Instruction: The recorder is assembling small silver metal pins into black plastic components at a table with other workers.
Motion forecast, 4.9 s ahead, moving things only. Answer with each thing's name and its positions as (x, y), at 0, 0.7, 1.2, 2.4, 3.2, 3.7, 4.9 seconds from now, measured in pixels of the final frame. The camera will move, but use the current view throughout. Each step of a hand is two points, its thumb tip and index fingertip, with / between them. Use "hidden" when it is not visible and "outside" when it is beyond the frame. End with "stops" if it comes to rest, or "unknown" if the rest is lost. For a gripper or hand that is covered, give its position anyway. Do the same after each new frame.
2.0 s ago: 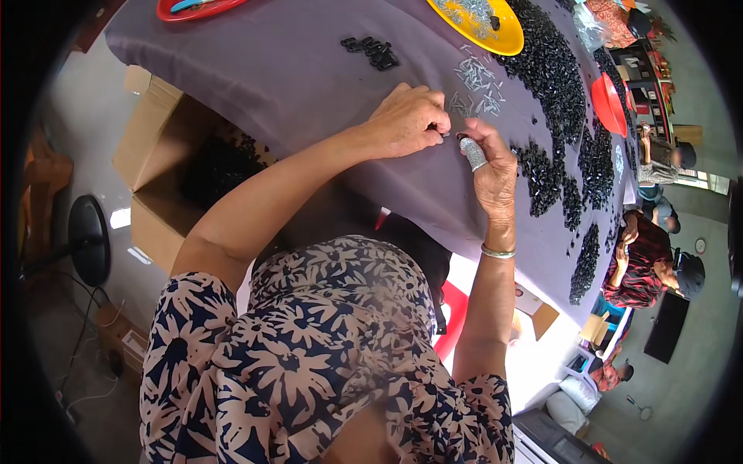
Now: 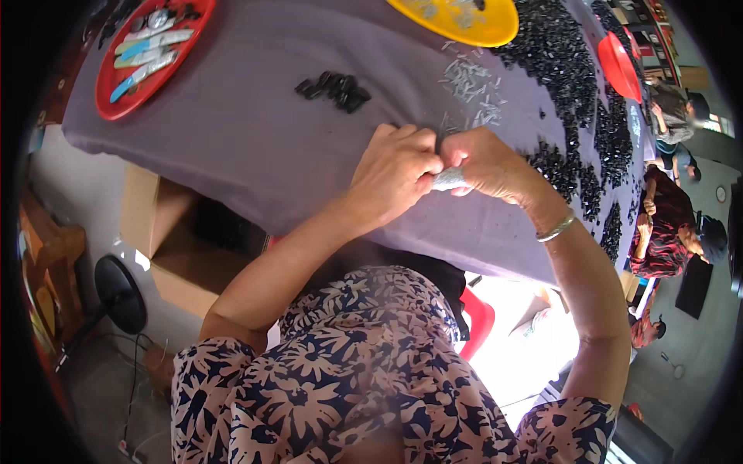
small black plastic component: hidden hidden hidden hidden (443, 144) (440, 147) (429, 137)
left hand: (435, 177)/(434, 176) (384, 99)/(390, 79) (416, 130)/(423, 126) (417, 128)/(424, 125) (437, 158)/(446, 140) (431, 147)/(442, 137) (428, 148)/(424, 141)
right hand: (437, 181)/(450, 178) (530, 187)/(534, 178) (547, 146)/(543, 132) (539, 148)/(533, 141) (449, 151)/(447, 144) (494, 121)/(492, 110) (445, 139)/(441, 131)

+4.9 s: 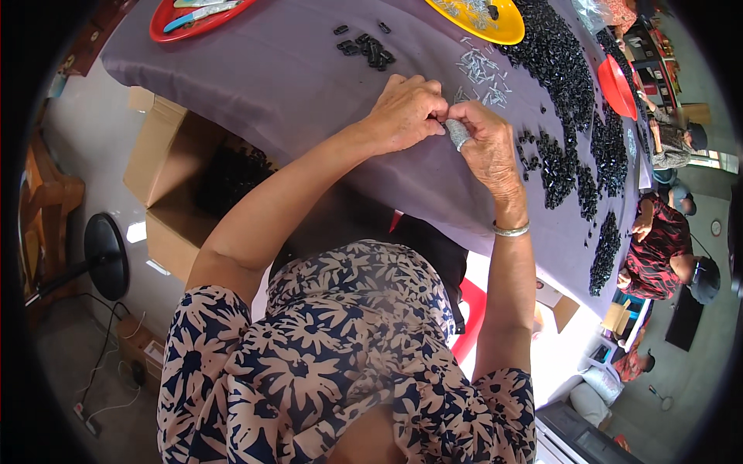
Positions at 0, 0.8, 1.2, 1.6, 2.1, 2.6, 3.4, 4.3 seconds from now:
small black plastic component: (441, 121) (443, 122) (444, 120) (443, 120) (442, 120) (441, 121) (418, 109) (418, 114)
right hand: (456, 122)/(452, 114) (475, 134)/(458, 116) (472, 128)/(456, 115) (462, 128)/(451, 114) (450, 121)/(449, 115) (447, 127)/(446, 114) (445, 120)/(444, 114) (552, 167)/(552, 158)

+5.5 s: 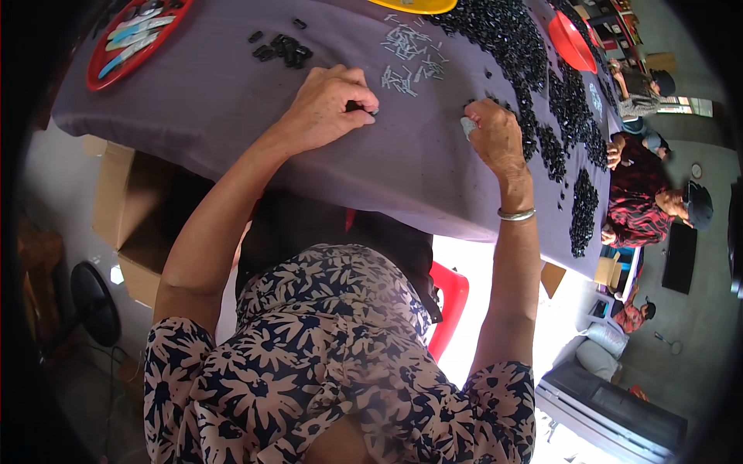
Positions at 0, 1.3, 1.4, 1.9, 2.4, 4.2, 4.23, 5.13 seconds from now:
small black plastic component: (469, 104) (399, 106) (392, 106) (378, 109) (380, 111) (325, 98) (319, 94) hidden
left hand: (367, 118)/(368, 113) (373, 121)/(372, 114) (373, 121)/(373, 115) (374, 121)/(367, 115) (375, 119)/(372, 113) (345, 109)/(340, 97) (336, 103)/(332, 91) (391, 134)/(394, 117)
right hand: (472, 121)/(469, 112) (404, 110)/(399, 98) (401, 108)/(395, 96) (398, 113)/(380, 100) (390, 112)/(381, 98) (399, 157)/(405, 151) (411, 167)/(418, 160) (467, 136)/(474, 129)

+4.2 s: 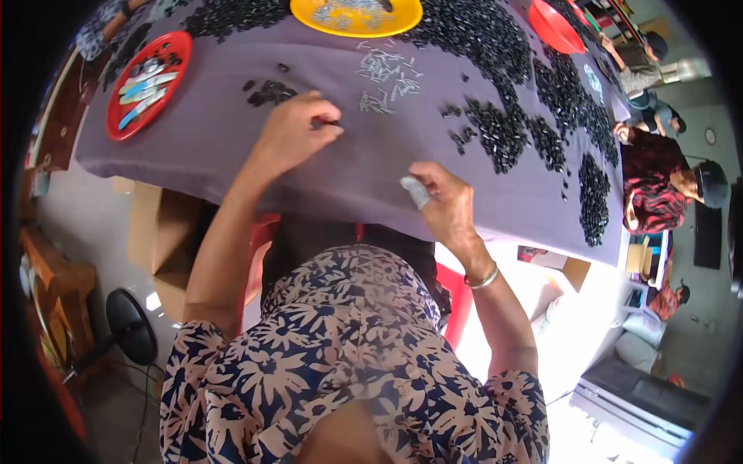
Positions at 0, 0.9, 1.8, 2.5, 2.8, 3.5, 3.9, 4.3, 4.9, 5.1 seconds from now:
small black plastic component: hidden (456, 136) (393, 121) (393, 123) (390, 127) (366, 116) (351, 112) (336, 108) stops
small black plastic component: hidden hidden hidden hidden hidden hidden hidden (411, 116) (379, 127) (380, 131)
left hand: (335, 129)/(331, 119) (386, 150)/(387, 135) (375, 117)/(378, 107) (378, 124)/(377, 112) (384, 131)/(387, 121) (367, 120)/(366, 113) (381, 126)/(384, 118) (381, 135)/(380, 126) (374, 136)/(372, 131) (376, 137)/(373, 133)
right hand: (405, 176)/(411, 170) (462, 143)/(467, 135) (398, 128)/(401, 120) (399, 129)/(400, 121) (394, 136)/(391, 124) (411, 108)/(411, 98) (417, 120)/(419, 117) (411, 123)/(409, 117) (393, 130)/(380, 121) (387, 130)/(382, 113)

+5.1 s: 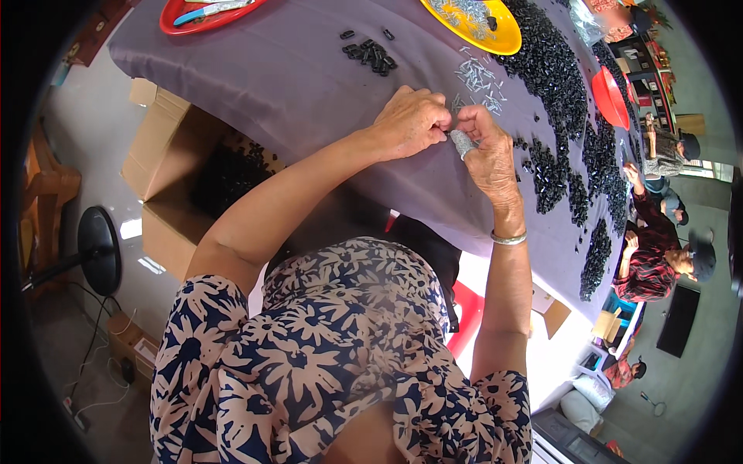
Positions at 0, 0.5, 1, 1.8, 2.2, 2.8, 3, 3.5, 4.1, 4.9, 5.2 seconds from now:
small black plastic component: (419, 93) (419, 93) (419, 93) (419, 93) (419, 93) (468, 126) (470, 135) (459, 135) stops
small black plastic component: (448, 132) (448, 131) (447, 129) (423, 79) (407, 51) hidden hidden hidden hidden hidden hidden
left hand: (440, 137)/(439, 132) (440, 135)/(442, 130) (441, 139)/(440, 135) (443, 127)/(442, 120) (404, 54)/(404, 51) (441, 125)/(441, 120) (447, 144)/(445, 138) (447, 146)/(444, 141) (445, 144)/(444, 141) (450, 143)/(465, 121) (449, 145)/(461, 128)
right hand: (456, 135)/(459, 117) (457, 124)/(452, 107) (455, 134)/(456, 125) (466, 129)/(464, 124) (443, 96)/(439, 82) (468, 129)/(469, 121) (470, 139)/(471, 128) (462, 142)/(464, 132) stops

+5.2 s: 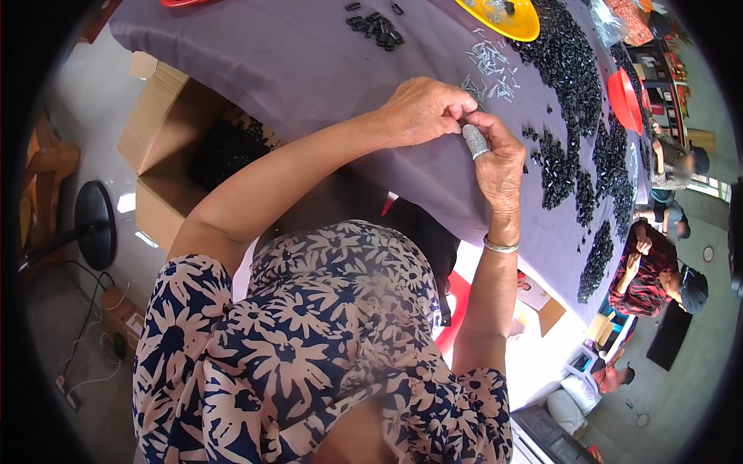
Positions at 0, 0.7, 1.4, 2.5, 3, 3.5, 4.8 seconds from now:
small black plastic component: (463, 122) (460, 127) (456, 128) hidden hidden (446, 102) hidden
left hand: (453, 128)/(467, 112) (448, 128)/(460, 118) (447, 132)/(464, 120) (456, 145)/(478, 134) (450, 156)/(464, 144) (443, 105)/(449, 95) (456, 149)/(464, 138)
right hand: (464, 130)/(468, 119) (460, 136)/(462, 126) (461, 133)/(462, 124) (452, 155)/(450, 155) (445, 157)/(445, 164) (504, 134)/(496, 137) (516, 181)/(521, 175)

